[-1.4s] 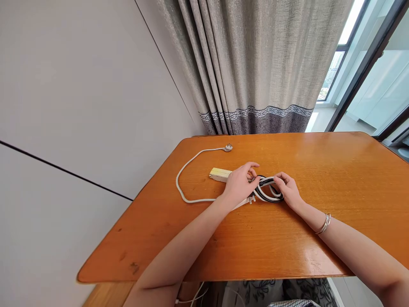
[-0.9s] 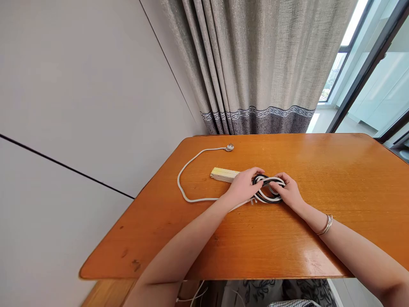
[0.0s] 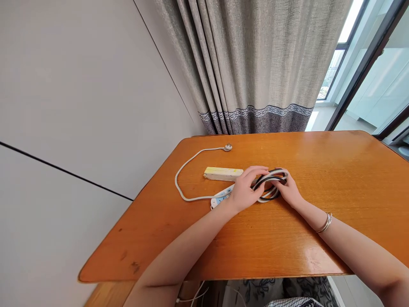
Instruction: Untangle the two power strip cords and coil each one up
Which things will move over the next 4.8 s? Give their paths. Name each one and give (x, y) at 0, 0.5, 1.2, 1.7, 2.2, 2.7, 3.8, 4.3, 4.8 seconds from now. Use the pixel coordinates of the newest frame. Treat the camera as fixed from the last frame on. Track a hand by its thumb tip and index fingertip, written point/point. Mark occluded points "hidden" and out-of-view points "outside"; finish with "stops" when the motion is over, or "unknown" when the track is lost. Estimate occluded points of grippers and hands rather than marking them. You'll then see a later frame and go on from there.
yellow power strip with black cord: (223, 174) (222, 174) (217, 172) (202, 169) (202, 169) (198, 170) (200, 168) stops
white power strip with white cord: (222, 197) (216, 198) (227, 205) (219, 197) (216, 193) stops
left hand: (263, 182)/(269, 175) (257, 176)/(262, 173) (258, 186)/(256, 186) (240, 170)/(241, 167) (235, 169)/(243, 167) (229, 162)/(235, 163) (248, 175)/(247, 169) (250, 169)/(246, 164) (278, 211)/(281, 199)
right hand: (270, 179)/(274, 170) (284, 171)/(278, 168) (272, 194)/(270, 193) (296, 170)/(296, 174) (276, 182)/(275, 183) (318, 153)/(316, 151) (305, 159)/(309, 145) (307, 155)/(306, 151) (305, 154)/(304, 153)

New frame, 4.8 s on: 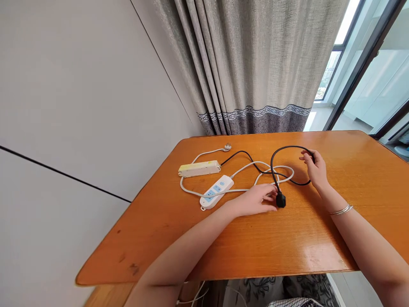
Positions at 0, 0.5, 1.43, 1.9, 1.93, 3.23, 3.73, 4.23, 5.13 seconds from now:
white power strip with white cord: (217, 192) (217, 192) (215, 192) (208, 194) (208, 194) (220, 208) (218, 208) (202, 203) (202, 203)
left hand: (278, 210)/(281, 199) (262, 186)/(264, 182) (258, 175)/(251, 174) (246, 171)/(246, 169) (246, 172)/(246, 170) (253, 183)/(253, 183) (260, 183)/(262, 189) (244, 171)/(243, 166) (230, 156)/(232, 156)
right hand: (304, 154)/(303, 153) (308, 159)/(308, 158) (304, 157)/(302, 155) (299, 160)/(297, 159) (299, 160)/(297, 159) unknown

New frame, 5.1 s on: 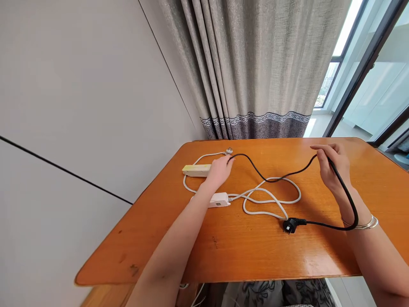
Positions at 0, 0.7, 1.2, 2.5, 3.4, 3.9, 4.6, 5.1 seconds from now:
yellow power strip with black cord: (200, 171) (226, 171) (247, 180) (251, 180) (256, 189) (255, 189) (255, 191) (254, 184)
left hand: (232, 159)/(234, 159) (216, 116)/(219, 131) (236, 128)/(239, 141) (259, 138)/(260, 153) (268, 153)/(263, 168) (247, 136)/(241, 155) (232, 124)/(233, 149) (233, 124)/(236, 151)
right hand: (316, 151)/(310, 149) (299, 154)/(297, 146) (270, 151)/(262, 152) (259, 170)/(258, 171) (274, 154)/(270, 157) (284, 140)/(280, 142) (275, 146)/(269, 150) (257, 170)/(254, 154)

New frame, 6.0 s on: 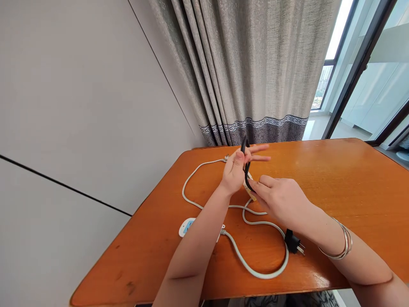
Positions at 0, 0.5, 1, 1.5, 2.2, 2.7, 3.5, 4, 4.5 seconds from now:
yellow power strip with black cord: (251, 192) (252, 194) (255, 201) (255, 201) (254, 203) (254, 203) (254, 202) (255, 203) (258, 199)
left hand: (238, 146)/(243, 165) (254, 153)/(254, 173) (243, 141)/(247, 173) (253, 152)/(249, 169) (247, 141)/(248, 172) (238, 141)/(250, 171) (242, 142)/(244, 168) (242, 143)/(242, 167) (244, 141)/(241, 166)
right hand: (256, 189)/(252, 186) (266, 184)/(264, 174) (271, 154)/(262, 148) (268, 155)/(260, 144) (268, 153)/(263, 161) (267, 153)/(267, 165) (269, 150)/(266, 163) (268, 150)/(259, 161) (256, 170)/(253, 165)

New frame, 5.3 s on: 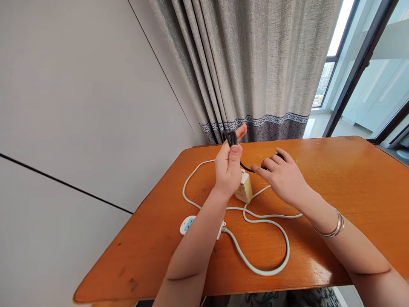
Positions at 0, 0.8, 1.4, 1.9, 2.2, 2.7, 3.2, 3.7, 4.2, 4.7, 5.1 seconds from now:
yellow power strip with black cord: (244, 188) (257, 204) (256, 207) (255, 208) (254, 208) (253, 201) (252, 206) (278, 157) (278, 151) (279, 151) (288, 142)
right hand: (264, 171)/(252, 169) (264, 177)/(258, 147) (265, 184)/(271, 162) (263, 172)/(275, 162) (264, 169)/(273, 152) (262, 163)/(262, 146) (246, 181)/(239, 176) (267, 174)/(261, 152) (270, 154)/(265, 148) (271, 152)/(266, 150) (283, 140)/(282, 141)

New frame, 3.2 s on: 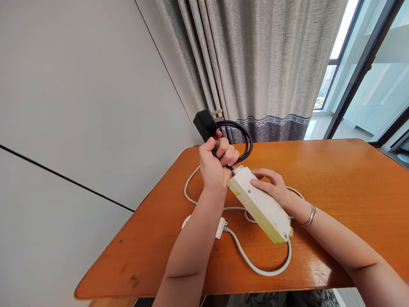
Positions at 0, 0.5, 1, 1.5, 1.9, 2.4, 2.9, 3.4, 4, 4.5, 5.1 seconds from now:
yellow power strip with black cord: (259, 204) (288, 156) (286, 150) (288, 150) (294, 142) (342, 152) (341, 157) (341, 160) (344, 161) stops
white power strip with white cord: (218, 227) (218, 227) (218, 227) (218, 227) (218, 227) (218, 227) (218, 227) (218, 227) (218, 227) (218, 227) (249, 206)
left hand: (211, 130)/(219, 137) (252, 146)/(254, 147) (256, 150)/(258, 156) unknown
right hand: (250, 180)/(243, 175) (273, 174)/(266, 151) (276, 154)/(269, 148) (277, 152)/(270, 150) (288, 140)/(285, 141) (336, 149)/(344, 152) (335, 153)/(356, 162) (335, 157)/(359, 160) (314, 138)/(313, 134) (252, 278)/(262, 256) (274, 161)/(276, 170)

